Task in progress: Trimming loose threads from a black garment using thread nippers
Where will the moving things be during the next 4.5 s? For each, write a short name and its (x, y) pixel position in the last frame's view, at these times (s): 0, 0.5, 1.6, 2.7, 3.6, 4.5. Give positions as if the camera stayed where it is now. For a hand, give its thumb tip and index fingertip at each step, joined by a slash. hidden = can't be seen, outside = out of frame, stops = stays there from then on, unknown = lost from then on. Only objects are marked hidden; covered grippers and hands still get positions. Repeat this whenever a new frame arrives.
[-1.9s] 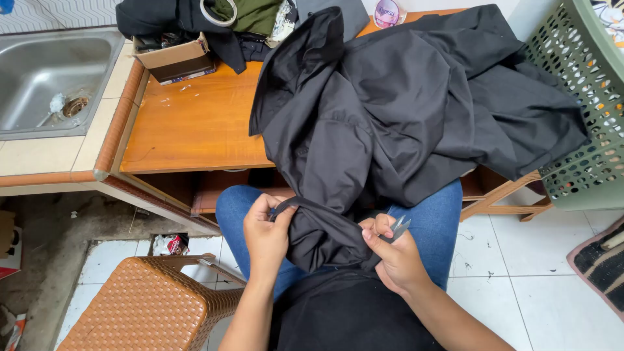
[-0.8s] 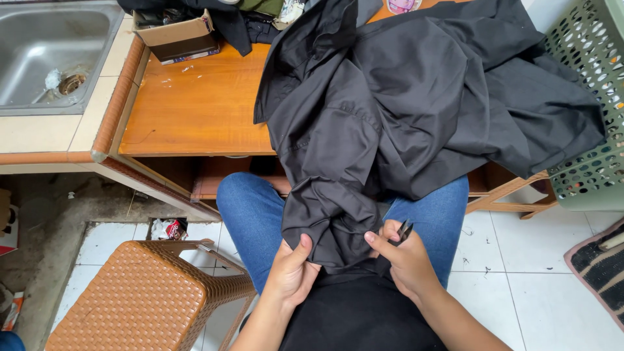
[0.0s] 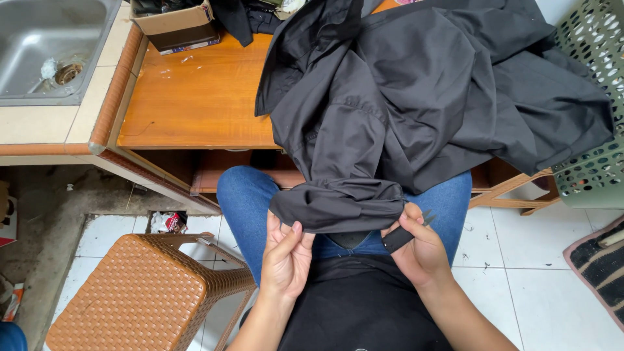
black shirt: (400, 117) (400, 119) (409, 105) (419, 114) (448, 132) (428, 129)
black thread nippers: (405, 234) (411, 239) (237, 157) (201, 105) stops
left hand: (300, 224)/(285, 198) (279, 231)/(290, 213) (245, 159)/(254, 172) (317, 53)/(311, 38) (387, 242)/(389, 245) (203, 209)/(120, 205)
right hand: (399, 215)/(419, 225) (392, 223)/(409, 234) (334, 209)/(345, 170) (424, 194)/(418, 203) (543, 237)/(563, 204) (413, 227)/(408, 233)

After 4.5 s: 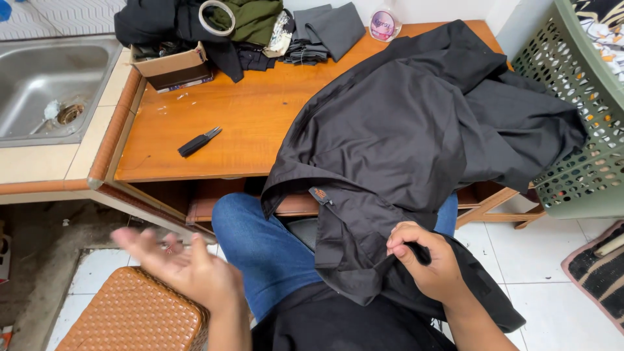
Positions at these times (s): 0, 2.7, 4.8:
black shirt: (400, 156) (414, 191) (381, 274)
left hand: (199, 238)/(121, 239) (204, 149)/(201, 139) (97, 301)/(68, 268)
right hand: (395, 246)/(392, 251) outside (547, 184)/(533, 171)

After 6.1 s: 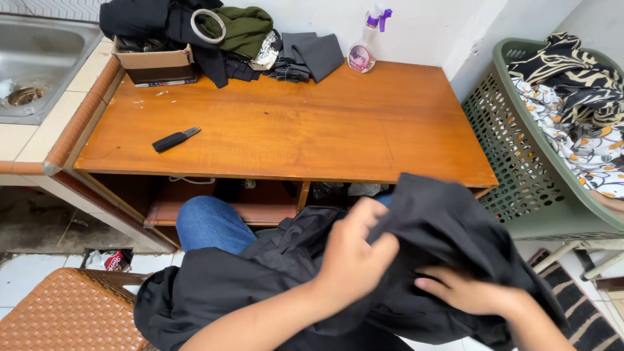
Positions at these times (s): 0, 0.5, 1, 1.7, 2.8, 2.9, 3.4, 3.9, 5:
black shirt: (341, 273) (385, 259) (386, 253) (316, 268) (312, 274) (308, 281) (292, 289) (331, 250) (325, 232)
left hand: (391, 241)/(394, 227) outside/(527, 325) unknown

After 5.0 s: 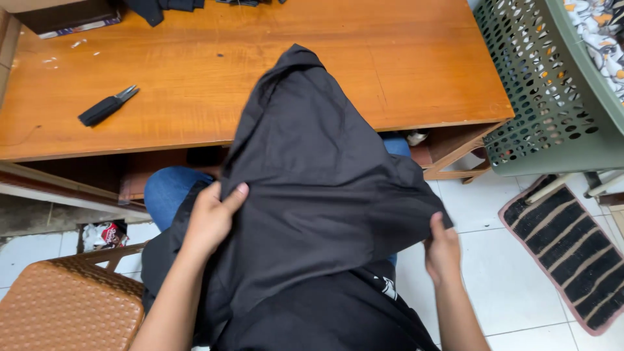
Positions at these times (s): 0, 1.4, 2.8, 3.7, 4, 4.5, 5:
black shirt: (307, 195) (294, 71) (286, 47) (294, 73) stops
black thread nippers: (107, 105) (107, 105) hidden (339, 124) (340, 124) (340, 124) (336, 121)
left hand: (247, 184)/(247, 189) (292, 95)/(271, 28) (171, 48)/(186, 59) (314, 71)/(315, 72) (310, 64)/(311, 71) stops
right hand: (433, 206)/(430, 212) (308, 97)/(317, 34) (350, 27)/(336, 45) (330, 85)/(329, 67) (331, 85)/(330, 68) (333, 81)/(332, 68) (330, 77)/(328, 66)

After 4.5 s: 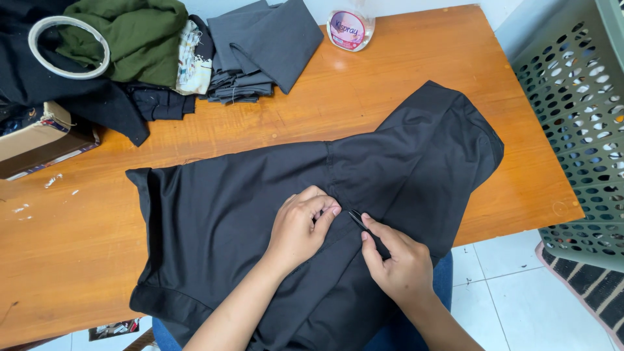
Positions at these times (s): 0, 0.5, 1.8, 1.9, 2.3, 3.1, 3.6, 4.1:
black shirt: (317, 222) (318, 221) (318, 222) (318, 223) (318, 222) (314, 230) (306, 229) (310, 224)
black thread nippers: (369, 232) (362, 227) (353, 219) (354, 220) (354, 218) (400, 190) (394, 197) (394, 197)
left hand: (336, 208)/(338, 213) (338, 207)/(338, 214) (337, 211)/(337, 217) (338, 212)/(338, 217) (336, 211)/(336, 217) (285, 175)/(285, 178) (279, 214)/(280, 217) (284, 212)/(288, 214)
right hand: (367, 234)/(365, 219) (363, 228)/(359, 215) (359, 230)/(355, 215) (359, 230)/(354, 215) (361, 230)/(355, 215) (392, 202)/(384, 184) (366, 215)/(365, 204) (366, 213)/(365, 203)

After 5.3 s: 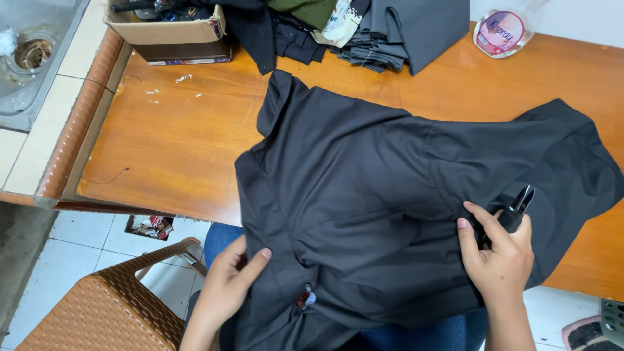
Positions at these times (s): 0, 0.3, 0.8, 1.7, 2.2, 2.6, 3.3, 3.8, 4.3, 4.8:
black shirt: (395, 210) (393, 211) (370, 195) (372, 192) (372, 189) (358, 183) (362, 178) (367, 179) stops
black thread nippers: (512, 214) (525, 216) (558, 193) (535, 187) (572, 189) (564, 198) (531, 195) stops
left hand: (267, 251)/(272, 246) (229, 208)/(219, 201) (228, 126)/(215, 125) (413, 149)/(433, 125) (409, 173)/(423, 117) (389, 162)/(400, 108) (455, 217)/(460, 207) (461, 212)/(459, 212) (461, 206)/(456, 211) (463, 206)/(461, 209)
right hand: (463, 220)/(469, 205) (472, 220)/(479, 204) (496, 188)/(507, 178) (478, 206)/(501, 177) (528, 192)/(531, 172) (519, 209)/(518, 190) (477, 220)/(492, 201) stops

